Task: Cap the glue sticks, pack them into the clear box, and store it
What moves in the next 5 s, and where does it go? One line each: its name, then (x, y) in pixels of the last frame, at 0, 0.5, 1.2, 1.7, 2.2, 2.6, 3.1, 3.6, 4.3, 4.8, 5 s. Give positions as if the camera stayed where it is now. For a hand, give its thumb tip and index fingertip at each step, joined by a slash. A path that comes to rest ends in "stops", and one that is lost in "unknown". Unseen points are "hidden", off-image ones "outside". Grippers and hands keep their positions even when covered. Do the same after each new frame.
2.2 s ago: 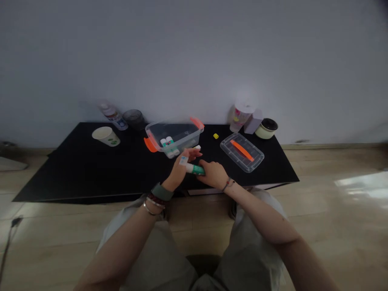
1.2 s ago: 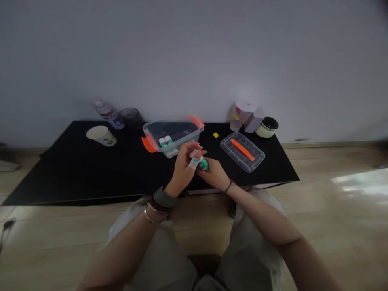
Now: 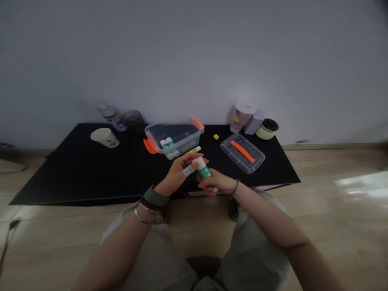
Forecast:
green and white glue stick: (205, 172) (204, 169) (189, 146) (179, 136) (177, 143) (180, 143) (187, 139) stops
yellow glue stick: (194, 150) (194, 150) (194, 150) (194, 150) (194, 150) (194, 150) (197, 153) (199, 154) (193, 160) stops
left hand: (199, 163)/(203, 157) (202, 162)/(205, 155) (185, 140)/(179, 127) (180, 129)/(175, 124) (179, 141)/(173, 138) (177, 138)/(175, 136) (196, 156)/(202, 149) (196, 160)/(197, 156) (198, 160)/(200, 162) (195, 158)/(198, 160) (195, 158)/(199, 160)
right hand: (197, 188)/(203, 182) (199, 180)/(203, 179) (194, 173)/(197, 168) (192, 178)/(193, 174) (187, 183)/(188, 180) (189, 183)/(188, 180) (193, 179)/(193, 179) (194, 178)/(195, 178) (217, 142)/(216, 136) (213, 141)/(212, 138) (212, 145)/(212, 141)

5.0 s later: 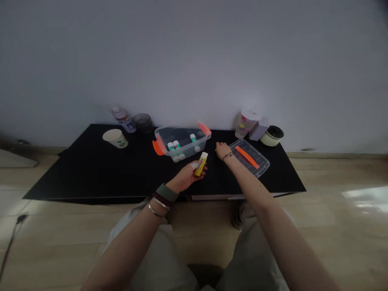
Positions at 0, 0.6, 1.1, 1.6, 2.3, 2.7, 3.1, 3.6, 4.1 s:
yellow glue stick: (201, 164) (205, 167) (206, 170) (208, 176) (209, 174) (211, 172) (210, 172) (210, 165) (224, 161)
small yellow cap: (218, 144) (218, 154) (214, 159) (214, 172) hidden hidden hidden (220, 158) (234, 155)
left hand: (201, 162)/(204, 164) (206, 164)/(208, 166) (209, 168)/(211, 169) (213, 173)/(211, 181) (215, 172)/(212, 180) (214, 175)/(215, 173) (215, 174)/(214, 177) (202, 163)/(201, 151) (179, 154)/(178, 152)
right hand: (217, 149)/(216, 146) (219, 152)/(218, 151) (213, 160)/(212, 157) (210, 166)/(217, 173) (210, 162)/(213, 172) (214, 162)/(207, 156) (213, 162)/(208, 157) (212, 157)/(215, 159) (226, 152)/(228, 155)

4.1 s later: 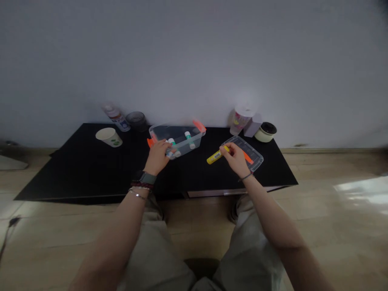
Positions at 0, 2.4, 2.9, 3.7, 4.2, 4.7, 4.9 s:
yellow glue stick: (216, 156) (199, 162) (212, 159) stops
small yellow cap: (226, 150) (201, 156) (210, 156) (210, 156) (210, 156) hidden hidden
clear box with orange latches: (176, 140) (198, 156) stops
clear lid with orange handle: (242, 154) (242, 154) (243, 155) (249, 153) (226, 140) (205, 144) (203, 146)
left hand: (174, 151)/(173, 149) (188, 173)/(189, 170) (182, 167)/(185, 160) (169, 154)/(169, 155) (170, 153)/(170, 153) stops
right hand: (220, 148)/(222, 151) (203, 149)/(204, 147) (245, 152)/(245, 149) (252, 159)/(256, 157) (236, 151)/(235, 144) (218, 152)/(215, 145) (216, 153)/(213, 146)

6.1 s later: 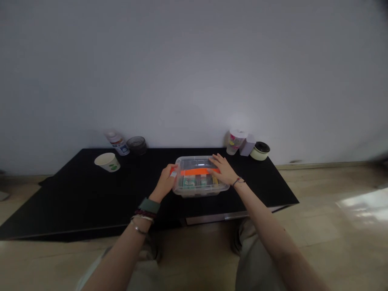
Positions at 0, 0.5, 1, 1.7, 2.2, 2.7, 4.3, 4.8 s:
white drawer: (228, 217) (228, 217) (228, 217) (228, 217) (228, 217) (228, 217) (240, 223) (237, 227)
left hand: (176, 171)/(178, 167) (181, 168)/(178, 160) (176, 175)/(176, 169) (184, 176)/(178, 163) (183, 176)/(175, 164) (183, 175)/(175, 164) (199, 235)/(208, 225) (203, 248)/(207, 240)
right hand: (207, 170)/(207, 160) (218, 163)/(217, 155) (222, 168)/(226, 163) (222, 167)/(227, 158) stops

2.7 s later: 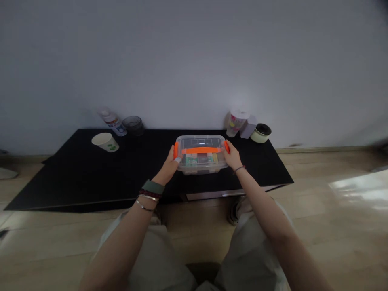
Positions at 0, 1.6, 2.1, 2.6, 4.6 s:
clear box with orange latches: (201, 157) (201, 155) (201, 154) (204, 156) (216, 215)
clear lid with orange handle: (201, 151) (202, 149) (201, 148) (204, 152) (216, 214)
white drawer: (226, 193) (236, 200) (233, 205) (233, 213) (239, 223)
left hand: (181, 155)/(173, 144) (198, 208)/(206, 200) (201, 219)/(205, 212) (203, 231)/(206, 227) (203, 253)/(208, 240)

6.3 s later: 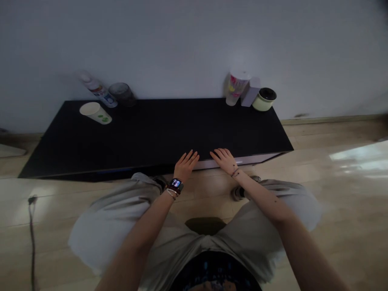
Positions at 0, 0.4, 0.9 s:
left hand: (192, 163)/(200, 156) (193, 163)/(200, 156) (188, 161)/(201, 146)
right hand: (217, 159)/(210, 154) (216, 159)/(209, 153) (222, 171)/(202, 162)

